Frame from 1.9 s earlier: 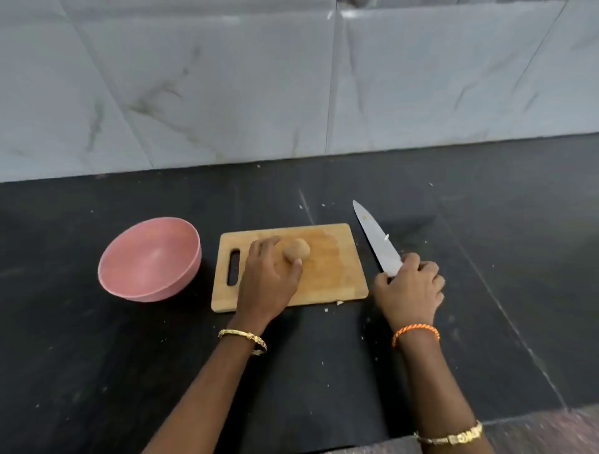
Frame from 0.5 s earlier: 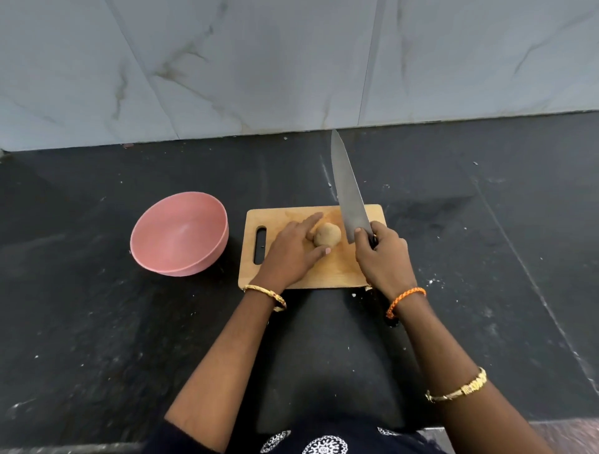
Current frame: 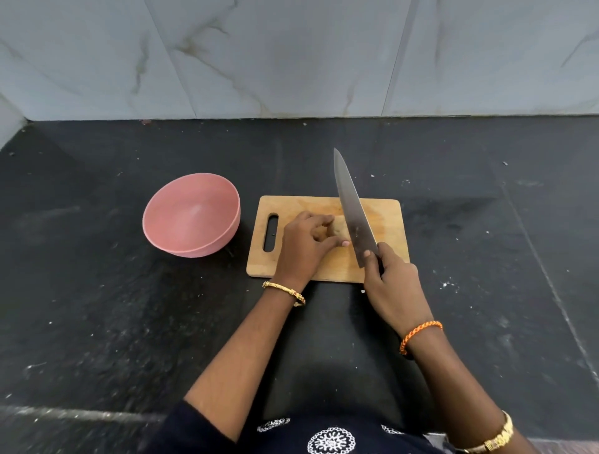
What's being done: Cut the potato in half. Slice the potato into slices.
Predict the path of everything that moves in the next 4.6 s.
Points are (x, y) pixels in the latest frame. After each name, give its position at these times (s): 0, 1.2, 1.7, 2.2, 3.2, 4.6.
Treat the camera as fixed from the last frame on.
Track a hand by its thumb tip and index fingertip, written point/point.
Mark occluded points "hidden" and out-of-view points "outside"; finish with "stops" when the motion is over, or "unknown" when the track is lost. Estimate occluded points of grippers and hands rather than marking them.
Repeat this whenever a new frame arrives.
large steel chef's knife with black handle: (361, 236) (340, 225) (360, 269) (391, 203) (387, 212) (372, 222)
small brown potato: (342, 227) (340, 227) (345, 221) (350, 227) (358, 230) (355, 232)
potato half with pale yellow face: hidden hidden (331, 221) (317, 227) hidden hidden
left hand: (350, 239)/(333, 214) (340, 239)/(331, 216) (340, 234)/(329, 213) (329, 235)/(318, 212) (368, 217)/(373, 209) (356, 225)/(359, 214)
right hand: (367, 250)/(369, 267) (346, 248)/(346, 252) (366, 289)/(370, 300) (388, 223)/(389, 231) (380, 226)/(379, 233) (340, 259)/(377, 240)

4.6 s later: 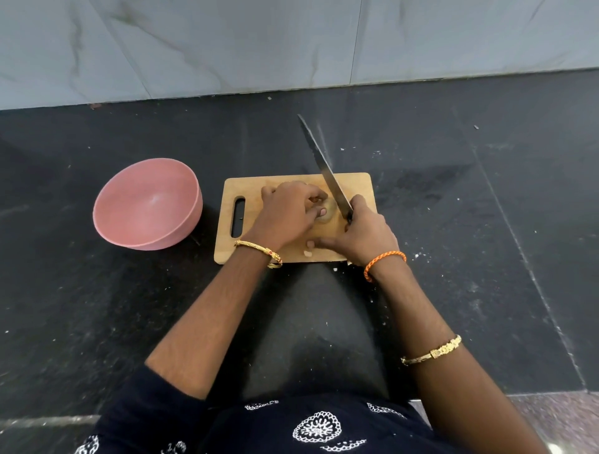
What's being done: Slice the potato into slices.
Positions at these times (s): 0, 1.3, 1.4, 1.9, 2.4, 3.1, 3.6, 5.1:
large steel chef's knife with black handle: (341, 198) (354, 207) (355, 208) (352, 204) (350, 202) (358, 243) (359, 216) (353, 248)
left hand: (325, 203)/(327, 191) (333, 222)/(326, 197) (333, 217)/(330, 193) (335, 211)/(331, 189) (335, 212)/(332, 188) (333, 211)/(329, 187) (334, 215)/(329, 192) (334, 216)/(327, 192)
right hand: (309, 239)/(347, 217) (363, 210)/(354, 233) (364, 210)/(354, 233) (361, 206)/(353, 226) (356, 204)/(353, 224) (368, 250)/(367, 266) (367, 220)/(363, 244) (360, 262)/(363, 278)

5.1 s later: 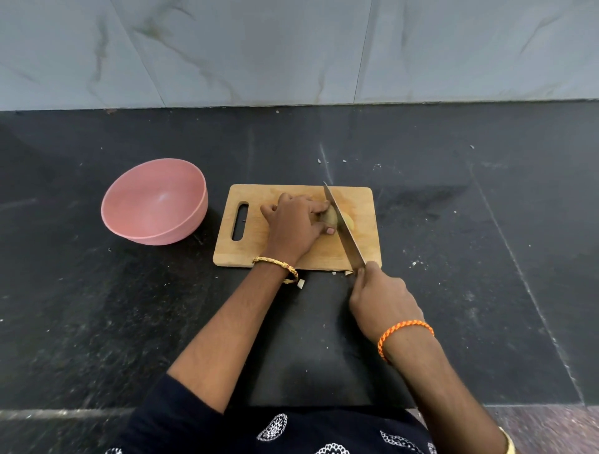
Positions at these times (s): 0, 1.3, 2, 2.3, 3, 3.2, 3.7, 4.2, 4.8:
large steel chef's knife with black handle: (353, 251) (341, 230) (355, 251) (345, 237) (344, 226) (344, 246) (364, 295) (347, 239) (338, 225)
right hand: (359, 265)/(361, 281) (346, 242)/(346, 258) (360, 262)/(358, 289) (353, 248)/(349, 271) (346, 240)/(347, 257) (346, 258)/(347, 275) (372, 311)/(367, 336) (351, 245)/(346, 264) (343, 235)/(342, 253)

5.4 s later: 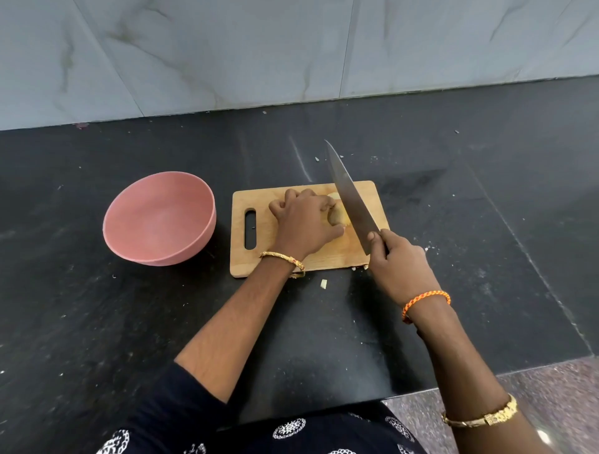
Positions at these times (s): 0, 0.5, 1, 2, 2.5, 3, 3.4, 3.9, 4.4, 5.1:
large steel chef's knife with black handle: (363, 222) (373, 225) (357, 229) (356, 223) (353, 226) (349, 222) (348, 217) (348, 218) (356, 245) (349, 224)
left hand: (347, 220)/(336, 199) (345, 223)/(335, 200) (343, 227)/(331, 207) (347, 223)/(334, 206) (342, 230)/(331, 211) (340, 228)/(325, 208) (341, 227)/(327, 208) (344, 226)/(325, 207) (345, 227)/(328, 208) (339, 226)/(327, 212)
right hand: (369, 231)/(367, 250) (381, 235)/(379, 260) (366, 237)/(362, 258) (362, 233)/(364, 249) (361, 237)/(358, 260) (357, 228)/(355, 251) (354, 223)/(351, 239) (355, 222)/(351, 239) (364, 257)/(363, 275) (357, 228)/(357, 249)

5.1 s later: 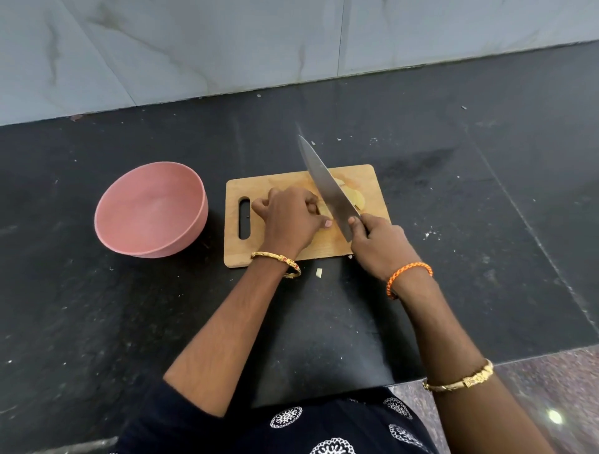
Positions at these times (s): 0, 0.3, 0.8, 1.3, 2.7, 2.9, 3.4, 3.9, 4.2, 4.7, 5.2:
large steel chef's knife with black handle: (343, 211) (342, 206) (341, 222) (354, 209) (341, 212) (337, 211) (327, 199) (339, 224) (374, 255) (392, 246) (405, 257)
left hand: (334, 212)/(322, 199) (335, 211)/(322, 198) (333, 212)/(321, 197) (333, 212)/(320, 200) (331, 209)/(319, 201) (330, 209)/(318, 200) (320, 204)/(316, 198) (318, 204)/(314, 194) (323, 207)/(306, 179) (316, 223)/(348, 168) (305, 231)/(342, 195)
right hand: (352, 215)/(352, 237) (349, 209)/(348, 228) (349, 232)/(353, 247) (363, 216)/(366, 240) (349, 220)/(349, 240) (346, 220)/(345, 237) (336, 212)/(341, 225) (348, 237)/(351, 250) (388, 266)/(386, 284) (394, 255)/(414, 262) (410, 271)/(435, 276)

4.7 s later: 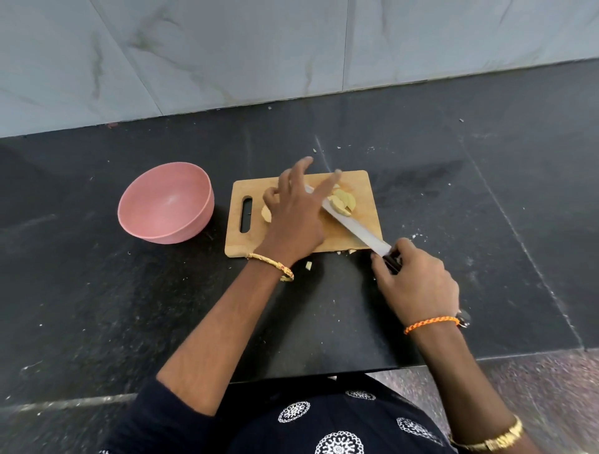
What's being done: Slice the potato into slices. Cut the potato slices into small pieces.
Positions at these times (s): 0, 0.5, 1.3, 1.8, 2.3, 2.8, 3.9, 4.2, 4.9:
large steel chef's knife with black handle: (373, 242) (385, 252) (382, 207) (390, 210) (391, 209) (392, 210) (386, 212) (374, 216) (388, 213)
bunch of pale yellow potato slices: (343, 201) (343, 201) (341, 203) (352, 206) (353, 207) (357, 206) (343, 203) (343, 205) (345, 212)
left hand: (306, 219)/(337, 171) (297, 227)/(332, 195) (331, 213)/(356, 193) (353, 214)/(361, 194) (338, 200)/(347, 202) (348, 202)/(356, 187) (336, 198)/(337, 190) (331, 202)/(338, 196) (342, 212)/(344, 205)
right hand: (374, 250)/(394, 258) (390, 266)/(411, 270) (393, 226)/(389, 231) (400, 224)/(391, 227) (400, 225)/(392, 229) (402, 227)/(394, 232) (399, 230)/(395, 235) (379, 232)/(376, 235) (395, 229)/(389, 233)

